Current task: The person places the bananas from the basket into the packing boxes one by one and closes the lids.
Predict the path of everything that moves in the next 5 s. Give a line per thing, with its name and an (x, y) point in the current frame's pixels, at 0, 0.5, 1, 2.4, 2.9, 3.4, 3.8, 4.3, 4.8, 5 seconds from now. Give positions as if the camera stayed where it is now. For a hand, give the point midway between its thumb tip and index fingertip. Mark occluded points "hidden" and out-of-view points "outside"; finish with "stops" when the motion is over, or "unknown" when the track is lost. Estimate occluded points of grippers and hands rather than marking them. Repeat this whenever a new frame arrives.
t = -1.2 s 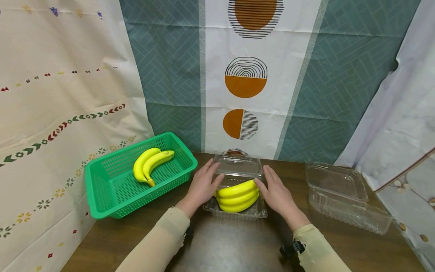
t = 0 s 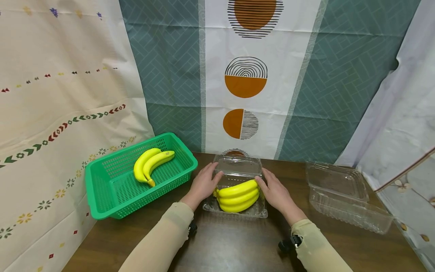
right hand: (258, 173) (258, 173) (257, 173) (262, 170) (264, 168) (266, 167) (267, 164) stops

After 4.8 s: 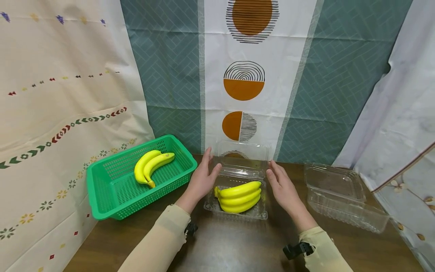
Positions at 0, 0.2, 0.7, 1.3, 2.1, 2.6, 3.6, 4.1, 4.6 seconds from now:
bunch of three yellow bananas: (239, 197) (239, 197) (239, 197) (239, 197) (239, 190) (241, 187) (241, 183) stops
left hand: (214, 156) (213, 157) (212, 162) (213, 168) (214, 170) (213, 172) (215, 178) (215, 181) (211, 183)

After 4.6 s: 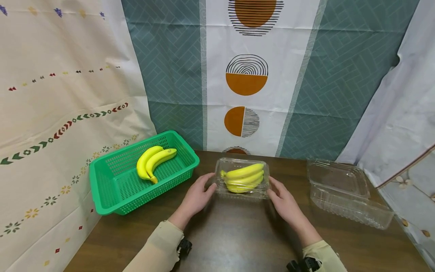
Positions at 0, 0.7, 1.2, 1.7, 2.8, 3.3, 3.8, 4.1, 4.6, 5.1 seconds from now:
left hand: (213, 179) (212, 186) (212, 190) (211, 191) (211, 184) (214, 178) (221, 183) (227, 188) (229, 192) (229, 192)
right hand: (267, 183) (267, 192) (267, 197) (268, 197) (267, 194) (266, 185) (257, 189) (253, 194) (251, 197) (250, 196)

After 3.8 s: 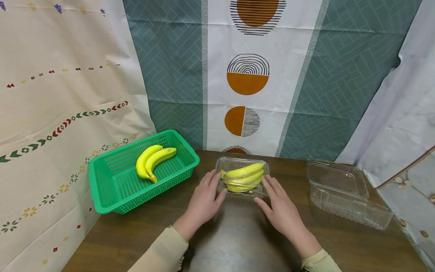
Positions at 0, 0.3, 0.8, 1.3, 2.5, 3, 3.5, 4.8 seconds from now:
clear plastic clamshell box: (243, 178) (243, 178) (242, 178) (241, 177) (236, 169) (235, 167) (232, 164) hidden
bunch of three yellow bananas: (243, 178) (243, 178) (244, 178) (243, 177) (238, 168) (237, 165) (234, 162) hidden
left hand: (222, 183) (227, 188) (230, 191) (229, 191) (224, 181) (222, 176) (221, 173) unknown
right hand: (258, 189) (253, 194) (252, 197) (250, 196) (245, 185) (243, 181) unknown

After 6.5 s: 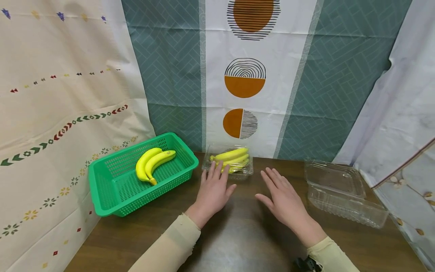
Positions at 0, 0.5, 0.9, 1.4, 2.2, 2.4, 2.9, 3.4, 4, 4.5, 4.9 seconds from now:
left hand: (230, 176) (240, 179) (249, 182) (262, 185) (282, 190) (288, 191) (303, 196) (316, 202) (324, 214) (325, 223) (323, 228)
right hand: (258, 185) (276, 189) (292, 192) (311, 195) (341, 199) (349, 201) (361, 204) (364, 209) (360, 217) (358, 223) (363, 222)

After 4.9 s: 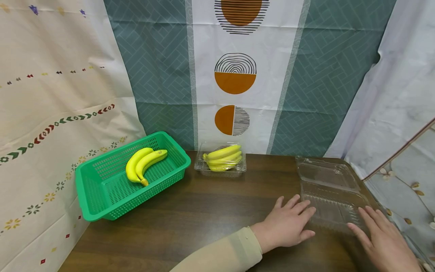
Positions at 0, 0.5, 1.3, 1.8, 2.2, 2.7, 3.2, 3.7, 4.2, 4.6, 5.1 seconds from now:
clear plastic clamshell box: (332, 194) (333, 197) (323, 195) (310, 193) (301, 191) (292, 190) (284, 189) (278, 188) (273, 187) (270, 187) (268, 187)
left hand: (315, 223) (311, 226) (300, 223) (287, 220) unknown
right hand: (354, 215) (355, 220) (342, 218) (329, 214) (318, 210) (308, 207) (302, 206) (297, 205) (292, 204) (289, 203) (285, 202)

